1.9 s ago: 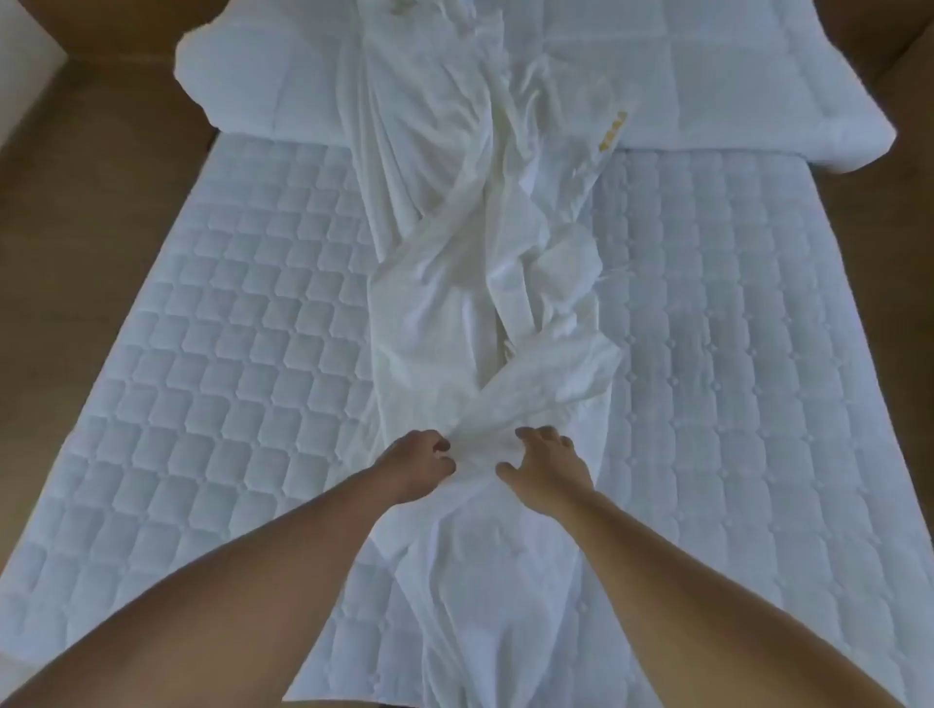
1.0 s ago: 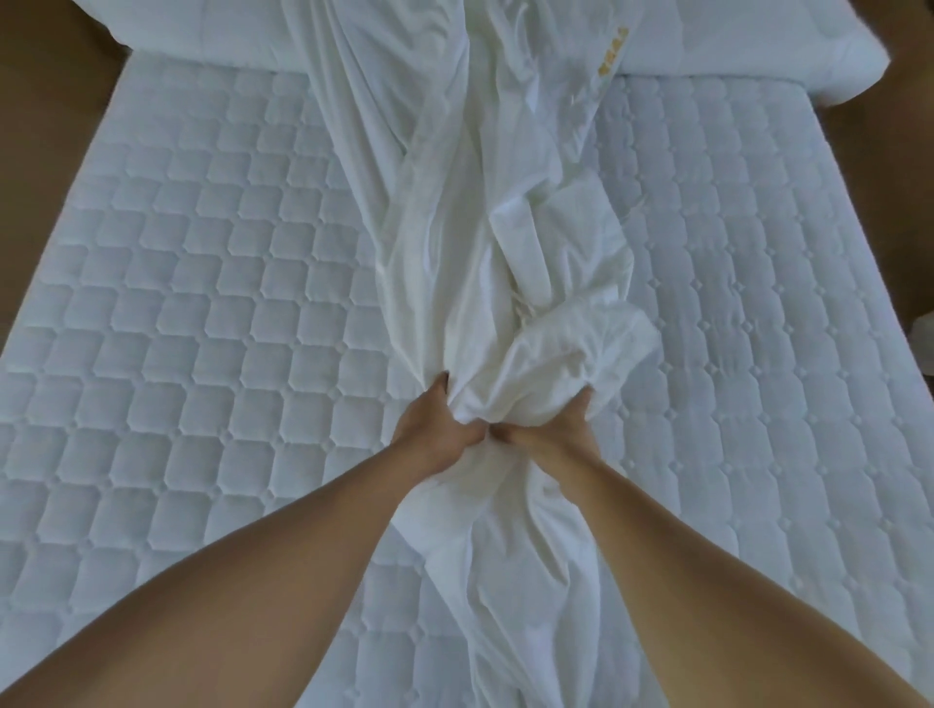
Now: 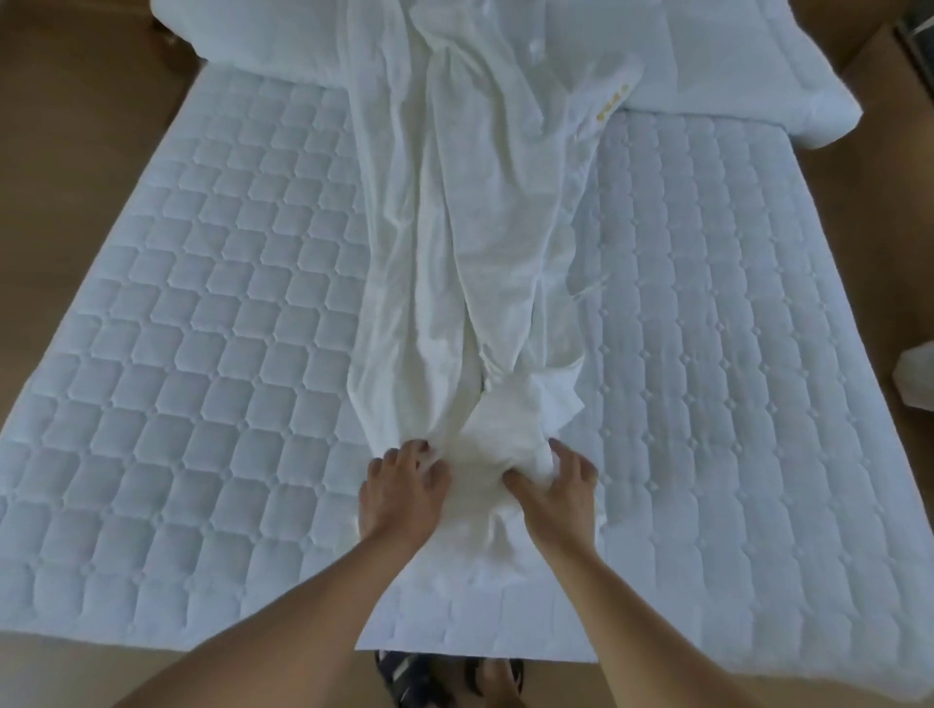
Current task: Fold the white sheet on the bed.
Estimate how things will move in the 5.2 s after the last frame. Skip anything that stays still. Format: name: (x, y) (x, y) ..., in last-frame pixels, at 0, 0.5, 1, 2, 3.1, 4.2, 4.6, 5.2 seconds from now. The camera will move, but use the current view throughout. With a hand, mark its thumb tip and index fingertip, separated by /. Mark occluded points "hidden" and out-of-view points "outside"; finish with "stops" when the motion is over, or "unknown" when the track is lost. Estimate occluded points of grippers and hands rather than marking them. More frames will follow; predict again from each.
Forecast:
white bed sheet: (474, 299) (481, 297) (474, 258) (479, 334) (489, 287) (487, 240) (482, 284) (471, 336)
left hand: (440, 455)/(421, 447) (426, 315)/(372, 307) (439, 264)/(434, 267) (444, 488)/(388, 460) (475, 394)/(459, 365) (453, 196)/(447, 211) (443, 423)/(435, 456) (463, 392)/(385, 364)
right hand: (505, 471)/(541, 441) (479, 329)/(560, 298) (487, 281)/(499, 280) (539, 506)/(636, 494) (512, 413)/(538, 368) (524, 221)/(529, 213) (604, 410)/(588, 444) (502, 424)/(569, 385)

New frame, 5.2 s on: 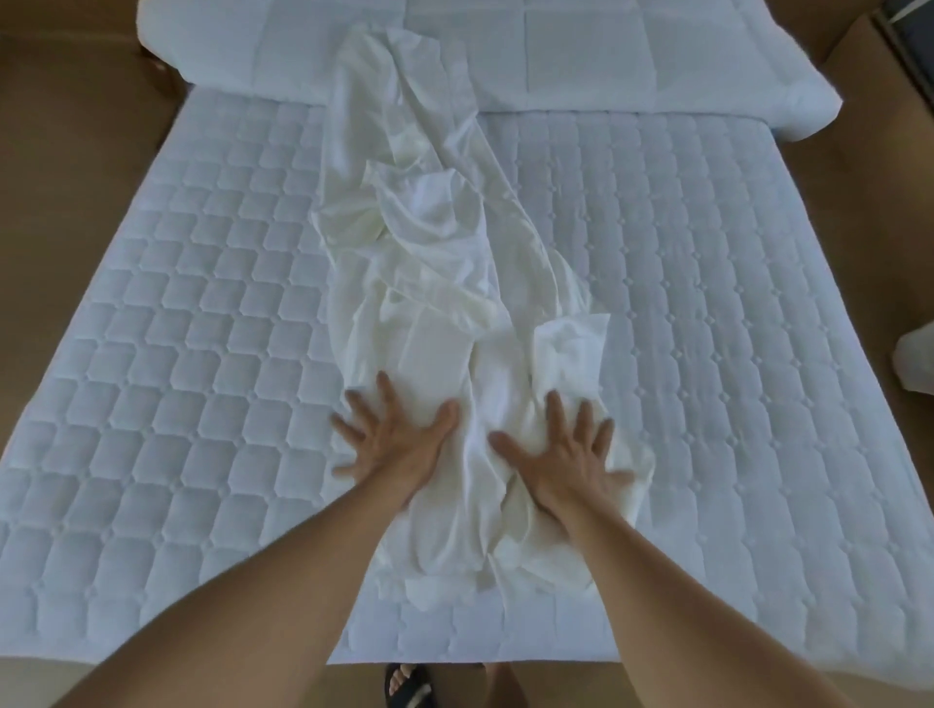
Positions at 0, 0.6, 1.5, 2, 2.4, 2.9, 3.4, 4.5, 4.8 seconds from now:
white bed sheet: (460, 343) (470, 259) (464, 328) (456, 306) (472, 283) (483, 394) (468, 425) (468, 402) (471, 394)
left hand: (454, 398)/(377, 374) (484, 297)/(406, 274) (453, 370)/(446, 366) (411, 281)/(367, 268) (428, 251)/(434, 251) (437, 383)/(411, 396) (445, 372)/(389, 303) (447, 442)/(395, 412) (459, 450)/(413, 420)
right hand: (493, 429)/(560, 387) (507, 328)/(557, 289) (482, 371)/(506, 355) (481, 294)/(544, 242) (506, 239)/(503, 213) (569, 424)/(555, 453) (508, 422)/(533, 365) (493, 448)/(533, 405) (487, 447)/(535, 409)

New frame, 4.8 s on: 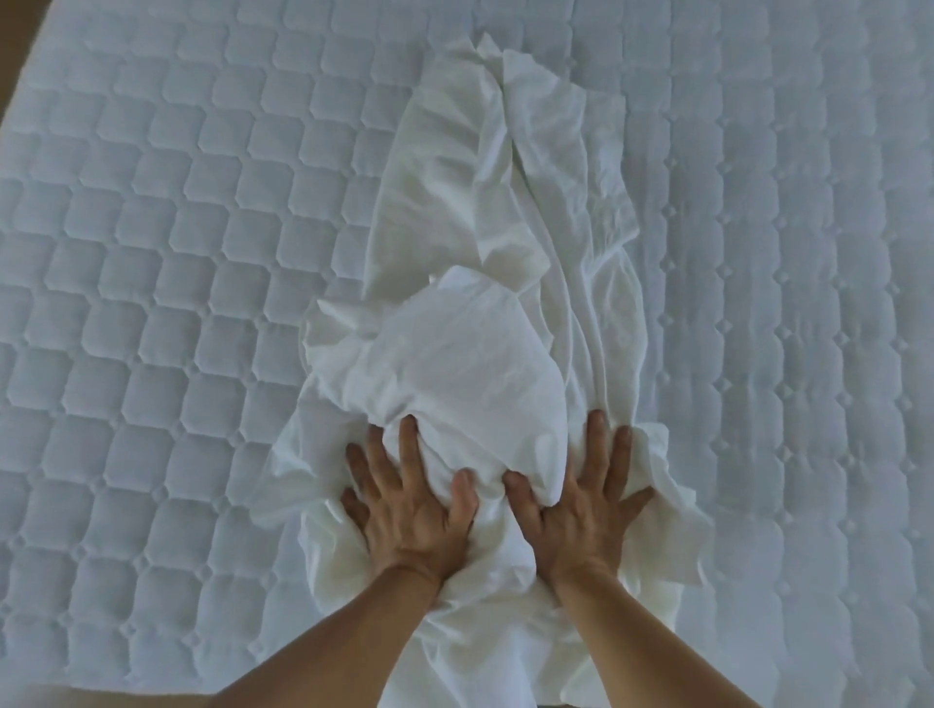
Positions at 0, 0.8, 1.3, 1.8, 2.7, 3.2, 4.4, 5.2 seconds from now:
white bed sheet: (489, 387) (531, 336) (533, 324) (513, 259) (520, 439) (517, 430) (511, 372) (503, 360)
left hand: (469, 467)/(407, 417) (526, 353)/(443, 289) (528, 318)/(398, 262) (526, 132)/(430, 43) (464, 214)/(463, 154) (477, 333)/(461, 292) (489, 363)/(455, 376) (484, 252)/(456, 254)
right hand: (507, 466)/(577, 410) (559, 385)/(654, 295) (576, 355)/(680, 287) (536, 143)/(647, 98) (621, 306)/(513, 368) (512, 436)/(628, 297) (536, 339)/(596, 291) (532, 325)/(582, 252)

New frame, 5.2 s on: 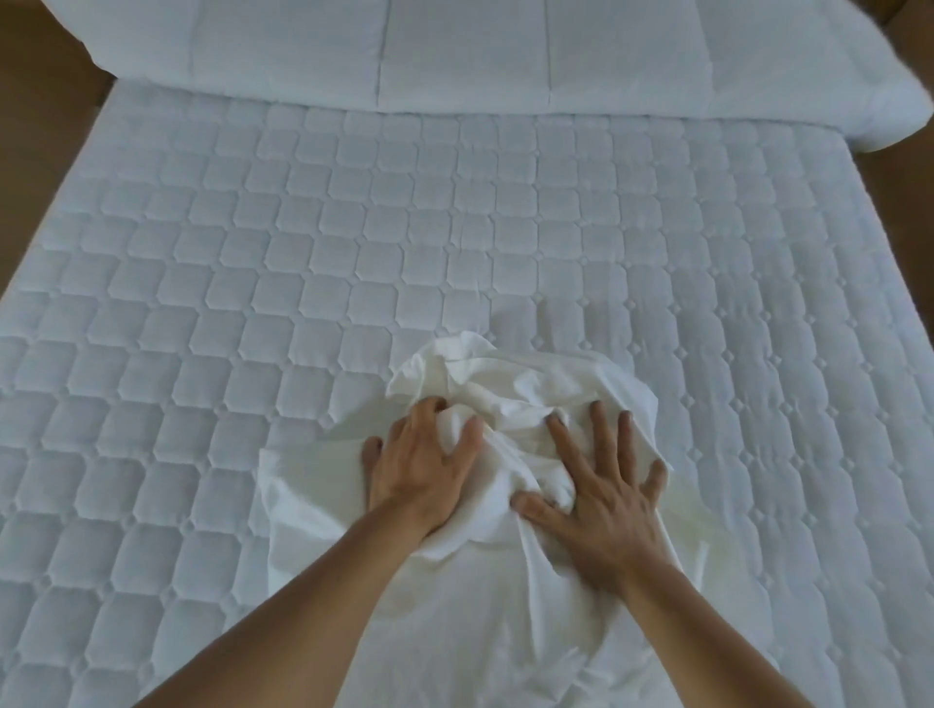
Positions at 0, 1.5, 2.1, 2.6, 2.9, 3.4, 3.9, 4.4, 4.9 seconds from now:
white bed sheet: (496, 518) outside outside (546, 692) (535, 675) (528, 689) (530, 688) (548, 685) outside
left hand: (474, 416)/(446, 404) (505, 625)/(385, 557) (546, 657)/(427, 614) (507, 623)/(358, 611) (505, 619)/(387, 588) (493, 613)/(375, 590) (512, 624)/(383, 601) (530, 656)/(416, 607) (526, 654)/(424, 593)
right hand: (522, 494)/(561, 407) (636, 644)/(640, 648) outside/(622, 620) (562, 659)/(627, 561) (556, 663)/(624, 557) outside/(533, 606) (532, 700)/(624, 551) (559, 707)/(612, 556) outside/(612, 557)

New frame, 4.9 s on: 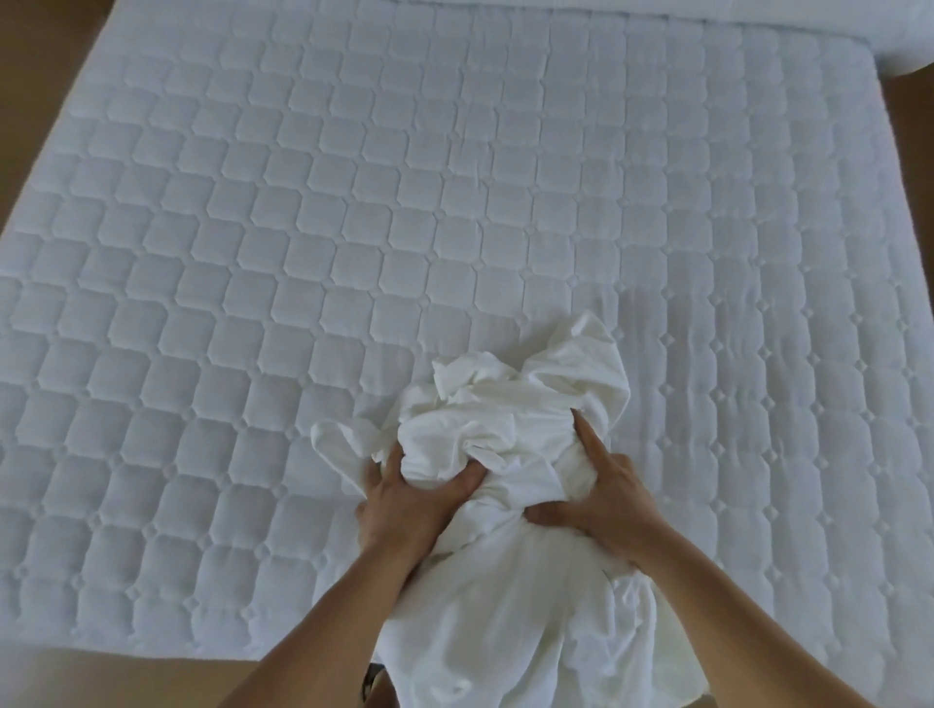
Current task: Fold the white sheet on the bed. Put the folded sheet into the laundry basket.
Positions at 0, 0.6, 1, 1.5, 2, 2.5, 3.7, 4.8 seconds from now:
white bed sheet: (504, 518) (476, 541) (383, 565) hidden hidden hidden hidden hidden
left hand: (485, 459)/(406, 429) (452, 498)/(378, 434) (342, 508)/(296, 472) unknown
right hand: (522, 514)/(574, 406) (483, 557)/(561, 418) (378, 569)/(451, 432) unknown

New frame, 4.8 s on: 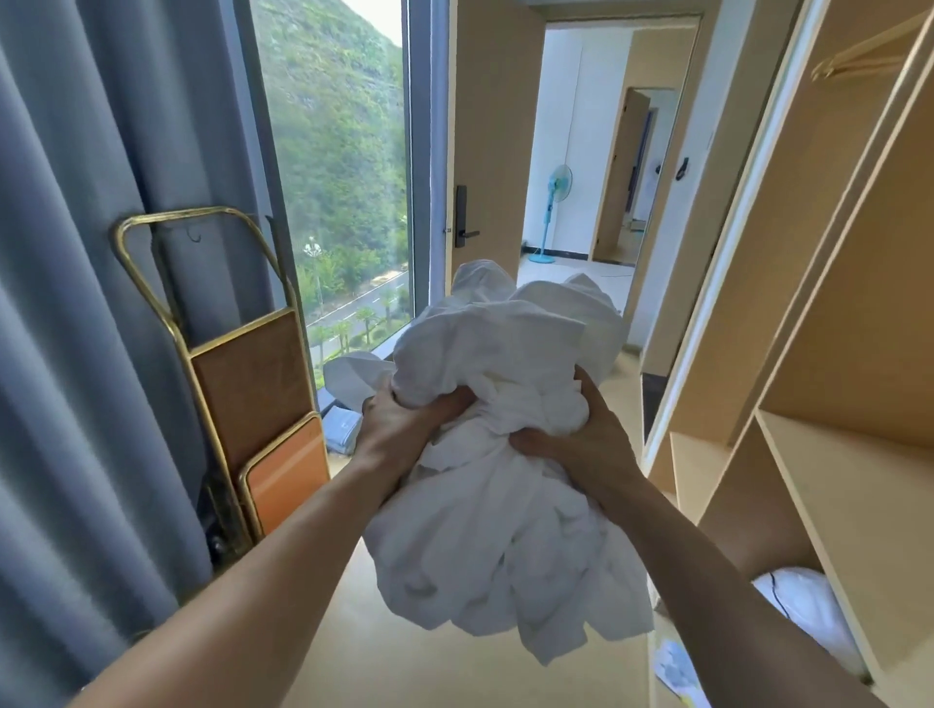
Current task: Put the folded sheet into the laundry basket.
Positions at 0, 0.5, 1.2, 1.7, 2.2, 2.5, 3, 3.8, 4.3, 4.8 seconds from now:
white bed sheet: (499, 450) (493, 322) (542, 266) (536, 242) (557, 228) (566, 219) (570, 212) (578, 236) (571, 282) (565, 321)
left hand: (472, 388)/(429, 375) (477, 281)/(454, 281) (535, 240)/(523, 243) (530, 219)/(521, 223) (553, 207)/(546, 213) (562, 201)/(553, 204) (567, 198)/(560, 200) (575, 228)/(571, 229) (569, 276)/(565, 278) (562, 315)/(553, 319)
right hand: (508, 433)/(565, 358) (496, 304)/(542, 278) (545, 257)/(574, 241) (538, 233)/(562, 223) (559, 220)/(583, 213) (568, 213)/(589, 204) (572, 206)/(590, 201) (579, 234)/(593, 232) (573, 281)/(586, 282) (567, 320)/(579, 322)

